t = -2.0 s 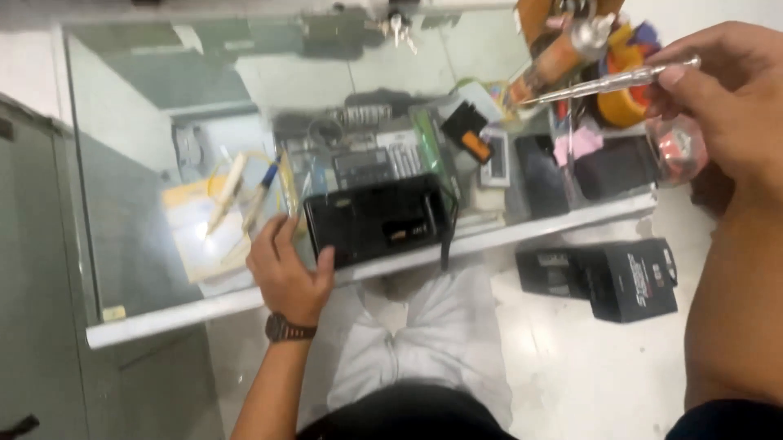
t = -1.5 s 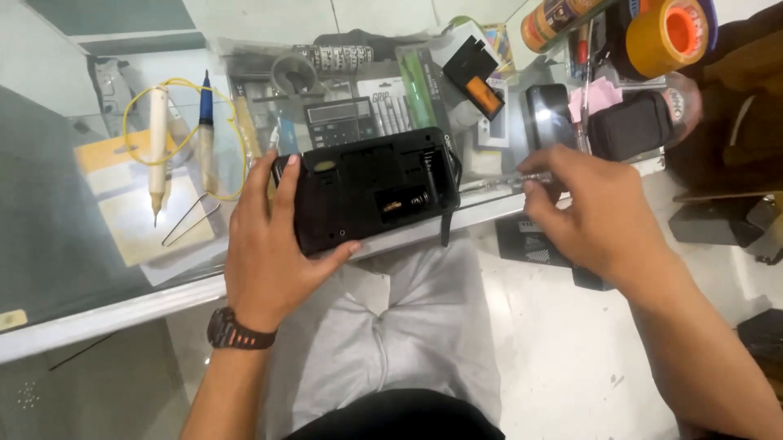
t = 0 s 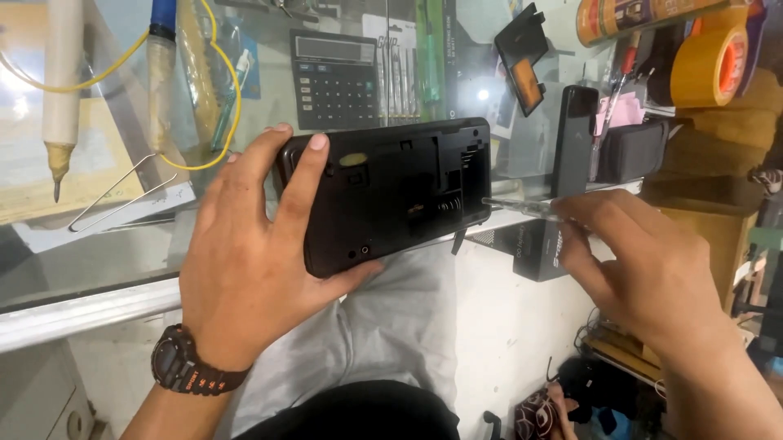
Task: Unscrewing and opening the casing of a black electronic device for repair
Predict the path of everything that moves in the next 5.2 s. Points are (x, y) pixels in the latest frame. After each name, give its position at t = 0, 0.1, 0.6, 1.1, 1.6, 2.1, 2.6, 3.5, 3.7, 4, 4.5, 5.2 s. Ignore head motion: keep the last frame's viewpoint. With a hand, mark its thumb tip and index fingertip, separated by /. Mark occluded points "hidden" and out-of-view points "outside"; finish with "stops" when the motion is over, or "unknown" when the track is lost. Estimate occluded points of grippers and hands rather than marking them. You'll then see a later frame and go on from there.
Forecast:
black portable radio: (385, 193) (386, 194) (386, 193) (385, 193) (387, 193) (388, 193) (392, 196) (430, 220) (468, 231) (430, 267) (353, 206) (341, 243)
silver precision screwdriver: (529, 207) (528, 207) (521, 212) (505, 206) (521, 219) (510, 207) (530, 206) (513, 264) (541, 252) (504, 214) (524, 181) (537, 237)
left hand: (382, 255)/(318, 142) (384, 255)/(318, 143) (383, 254)/(320, 140) (382, 254)/(321, 137) (377, 262)/(323, 140) (378, 259)/(321, 142) (355, 270)/(310, 141) (439, 358)/(483, 419) (455, 396)/outside (409, 319)/(324, 167) (296, 277)/(178, 203) (234, 296)/(143, 252)
right hand: (571, 228)/(565, 212) (572, 228)/(564, 213) (545, 230)/(540, 211) (518, 228)/(518, 202) (515, 233)/(520, 220) (526, 226)/(540, 208) (533, 233)/(531, 204) (472, 308)/(453, 267) (516, 264)/(469, 251) (507, 245)/(465, 239) (465, 196)/(485, 196) (463, 265)/(490, 254)

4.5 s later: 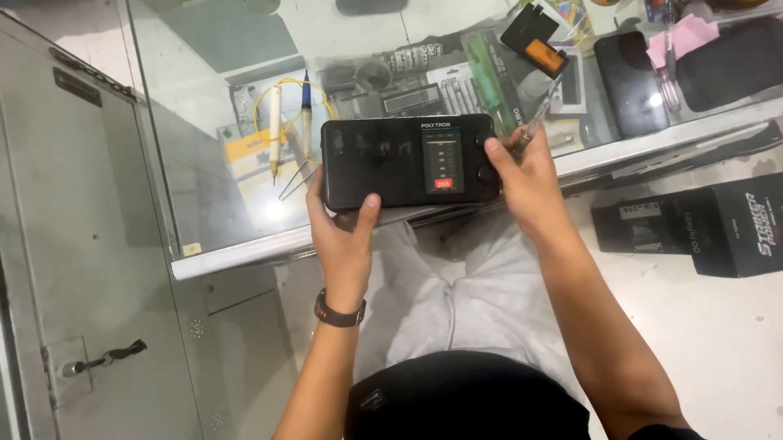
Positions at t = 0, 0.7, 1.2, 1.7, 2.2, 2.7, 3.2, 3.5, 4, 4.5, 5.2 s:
black portable radio: (410, 161) (397, 174) (398, 174) (375, 185) (384, 184) (412, 178) (469, 137) (458, 145) (436, 143) stops
silver precision screwdriver: (541, 112) (548, 142) (550, 147) (426, 176) (441, 124) (512, 224) (545, 141) (492, 191) (520, 232) (557, 285) (561, 126)
left hand: (369, 190)/(318, 171) (338, 197)/(304, 188) (337, 198)/(305, 192) (333, 210)/(303, 200) (338, 217)/(309, 198) (411, 213)/(352, 184) (420, 215)/(369, 174) (352, 261)/(347, 263) (442, 324)/(433, 276) (555, 401)/(551, 324) (517, 292)/(511, 255)
right hand: (493, 138)/(516, 137) (490, 179)/(519, 171) (490, 177)/(521, 175) (413, 193)/(440, 165) (419, 149)/(443, 138) (450, 210)/(487, 209) (492, 134)/(508, 141) (474, 176)/(492, 181) (508, 237)/(508, 239) (588, 317)/(557, 274) (578, 176)/(582, 152)

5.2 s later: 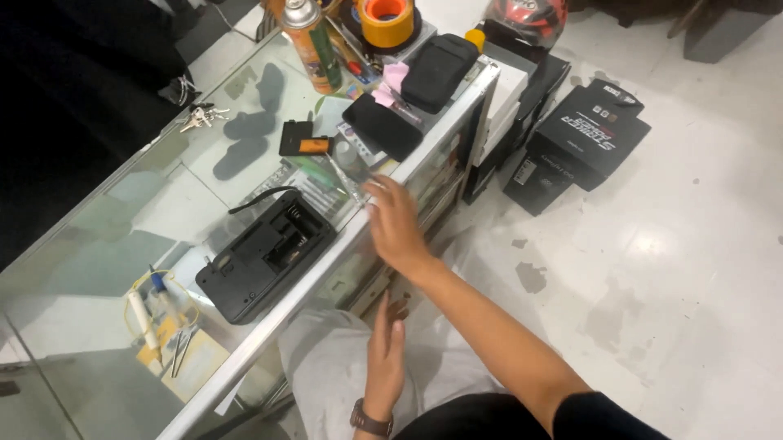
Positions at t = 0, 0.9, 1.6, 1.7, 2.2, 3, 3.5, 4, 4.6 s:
clear and red screwdriver: (404, 112) (404, 112) (410, 109) (412, 105) (393, 130) (420, 119) (400, 116) stops
blue and orange tape dispenser with tape roll: (387, 17) (387, 17) (387, 17) (387, 17) (387, 17) (387, 17) (387, 17) (376, 8) (377, 5)
left hand: (393, 322)/(385, 293) (377, 309)/(369, 297) (372, 301)/(371, 294) (371, 301)/(371, 294) (370, 299)/(372, 291) (376, 305)/(383, 296) (395, 286)/(384, 259) (385, 300)/(369, 273) (387, 305)/(374, 286)
right hand: (377, 210)/(368, 193) (454, 259)/(464, 256) (427, 111)/(433, 116) (432, 110)/(433, 119) (423, 138)/(420, 136) (445, 107)/(443, 97) (385, 41)/outside (368, 53)/outside (386, 50)/outside

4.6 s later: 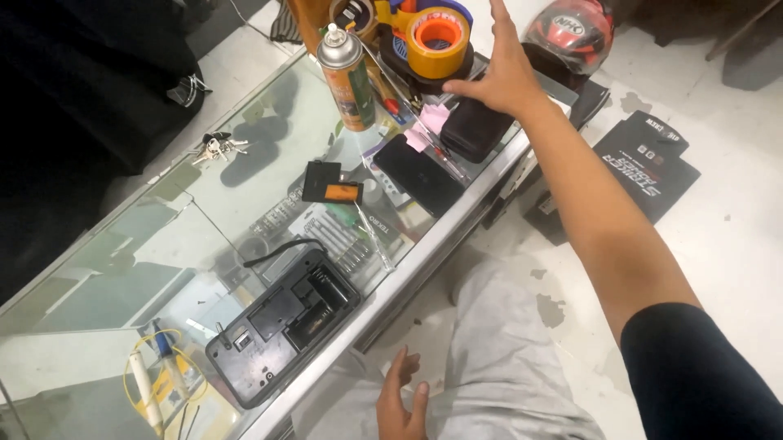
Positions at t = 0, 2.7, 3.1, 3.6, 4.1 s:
clear and red screwdriver: hidden hidden (571, 185) (519, 22) (440, 195)
blue and orange tape dispenser with tape roll: (436, 39) (420, 379) (471, 133) (468, 34) (466, 42)
black case with blue logo: (416, 64) (422, 323) (424, 155) (454, 67) (448, 67)
left hand: (423, 379)/(405, 347) (377, 381)/(351, 351) (448, 113)/(395, 126) (436, 32)/(402, 71) (320, 336)/(260, 301)
right hand: (440, 88)/outside (505, 187)/(502, 184) (554, 182)/(561, 160) (464, 69)/(521, 36) (476, 185)/(468, 187)

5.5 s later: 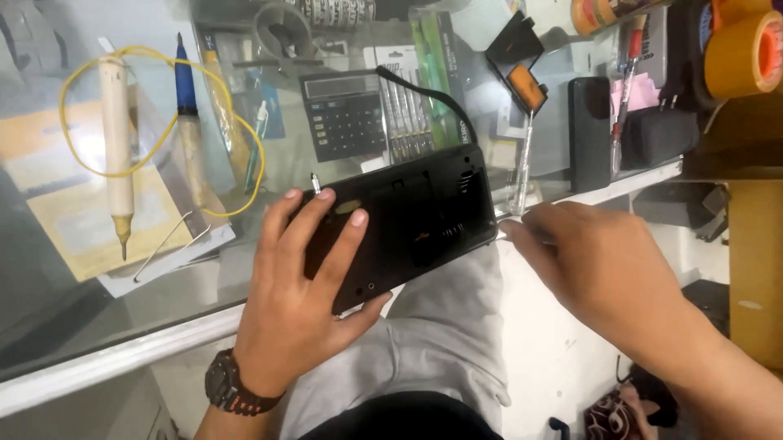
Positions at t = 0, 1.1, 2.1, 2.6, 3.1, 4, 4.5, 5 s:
clear and red screwdriver: (504, 227) (511, 220) (505, 215) (510, 193) (508, 192) (513, 195) (520, 212) (517, 211)
right hand: (512, 234)/(549, 253) (519, 243)/(545, 232) (523, 234)/(525, 237) (543, 229)/(500, 225) (546, 223)/(494, 206) (536, 234)/(530, 221) (501, 250)/(531, 211) (510, 240)/(542, 230)

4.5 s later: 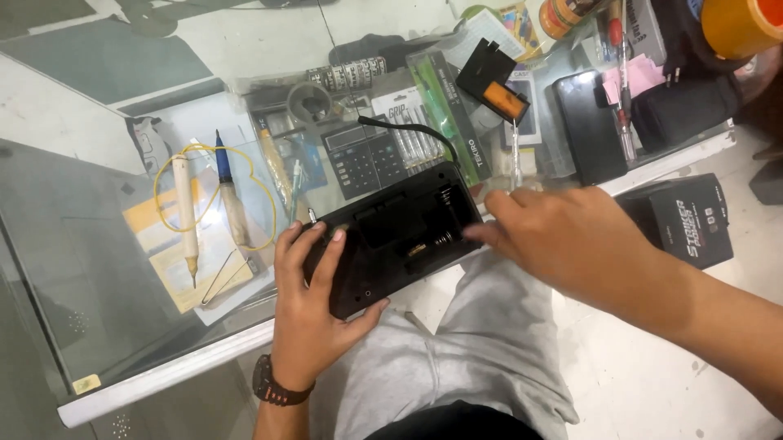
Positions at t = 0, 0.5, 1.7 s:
right hand: (472, 247)/(496, 208) (482, 237)/(509, 224) (527, 227)/(526, 218)

